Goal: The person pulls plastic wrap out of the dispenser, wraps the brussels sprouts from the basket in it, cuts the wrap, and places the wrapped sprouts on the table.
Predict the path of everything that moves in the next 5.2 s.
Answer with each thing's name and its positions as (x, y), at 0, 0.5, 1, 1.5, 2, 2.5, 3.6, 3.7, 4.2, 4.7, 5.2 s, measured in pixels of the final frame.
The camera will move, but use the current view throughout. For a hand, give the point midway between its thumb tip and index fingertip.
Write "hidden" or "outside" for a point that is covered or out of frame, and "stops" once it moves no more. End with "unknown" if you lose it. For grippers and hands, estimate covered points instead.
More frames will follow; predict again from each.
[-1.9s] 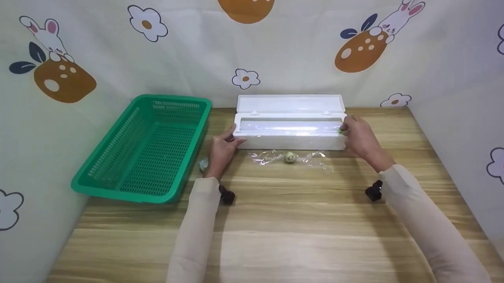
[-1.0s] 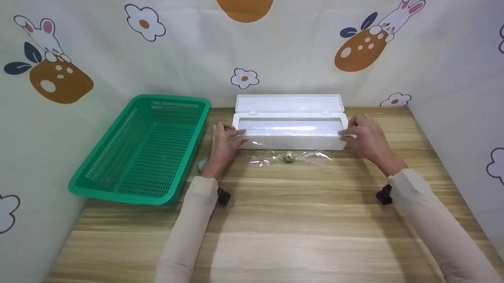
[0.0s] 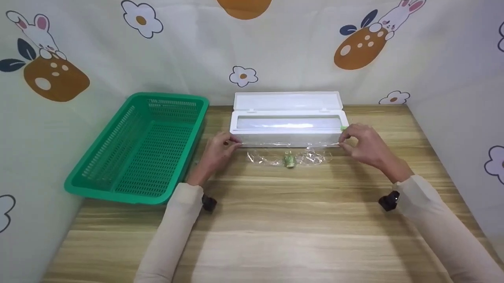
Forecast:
brussels sprout: (290, 161) (290, 161) (290, 161) (290, 161) (290, 161) (290, 161) (287, 158) (287, 158) (286, 153) (285, 149) (280, 150)
sheet of clear plastic wrap: (289, 155) (290, 160) (289, 167) (290, 163) (290, 163) (290, 163) (287, 159) (287, 159) (290, 158) (289, 155) (284, 157)
left hand: (237, 145) (241, 166) (239, 183) (239, 170) (238, 181) (271, 164) (281, 164) (280, 163) (283, 165) (284, 153) (281, 153)
right hand: (338, 146) (341, 167) (337, 177) (337, 159) (333, 164) (301, 159) (286, 164) (285, 163) (285, 159) (287, 154) (290, 156)

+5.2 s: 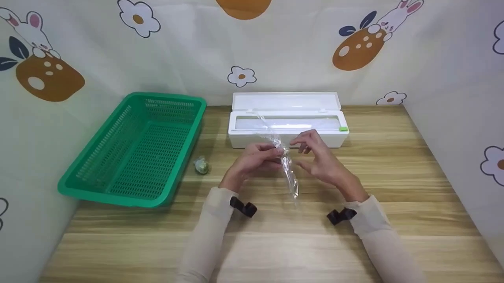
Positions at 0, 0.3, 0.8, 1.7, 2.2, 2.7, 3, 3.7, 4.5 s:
brussels sprout: (281, 151) (281, 151) (280, 159) (281, 169) (282, 172) stops
sheet of clear plastic wrap: (283, 157) (281, 157) (282, 158) (284, 163) (280, 163) (282, 164) (282, 165) (280, 171) (280, 176)
left hand: (280, 154) (278, 152) (278, 160) (281, 177) (278, 172) (278, 169) (279, 169) (276, 172) (274, 170)
right hand: (289, 157) (281, 164) (283, 166) (282, 171) (282, 168) (279, 172) (278, 172) (280, 175) (281, 181)

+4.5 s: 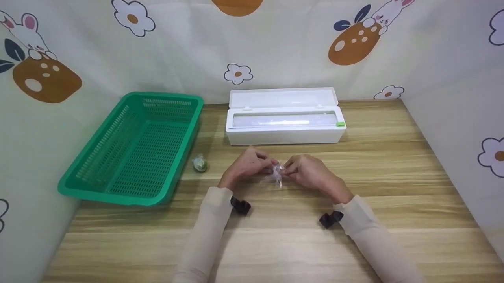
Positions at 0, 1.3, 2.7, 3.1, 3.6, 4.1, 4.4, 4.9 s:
left hand: (272, 166) (276, 173) (278, 176) (275, 171) stops

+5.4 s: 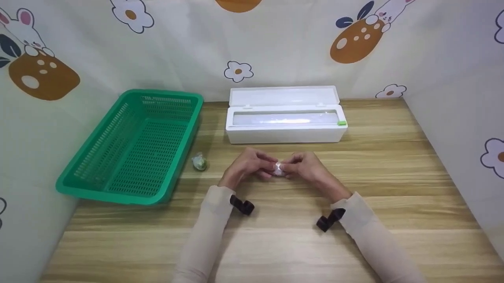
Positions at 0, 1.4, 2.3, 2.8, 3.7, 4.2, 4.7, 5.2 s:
brussels sprout: (278, 169) (279, 170) (275, 159) (275, 160) (262, 159) (241, 168) (223, 171) (213, 172)
sheet of clear plastic wrap: (278, 169) (279, 170) (276, 159) (275, 160) (261, 160) (241, 170) (223, 172) (213, 173)
left hand: (273, 168) (275, 169) (272, 158) (271, 155) (251, 161) (234, 173) (218, 175) (208, 175)
right hand: (276, 170) (278, 171) (279, 159) (279, 158) (263, 162) (241, 172) (224, 175) (215, 173)

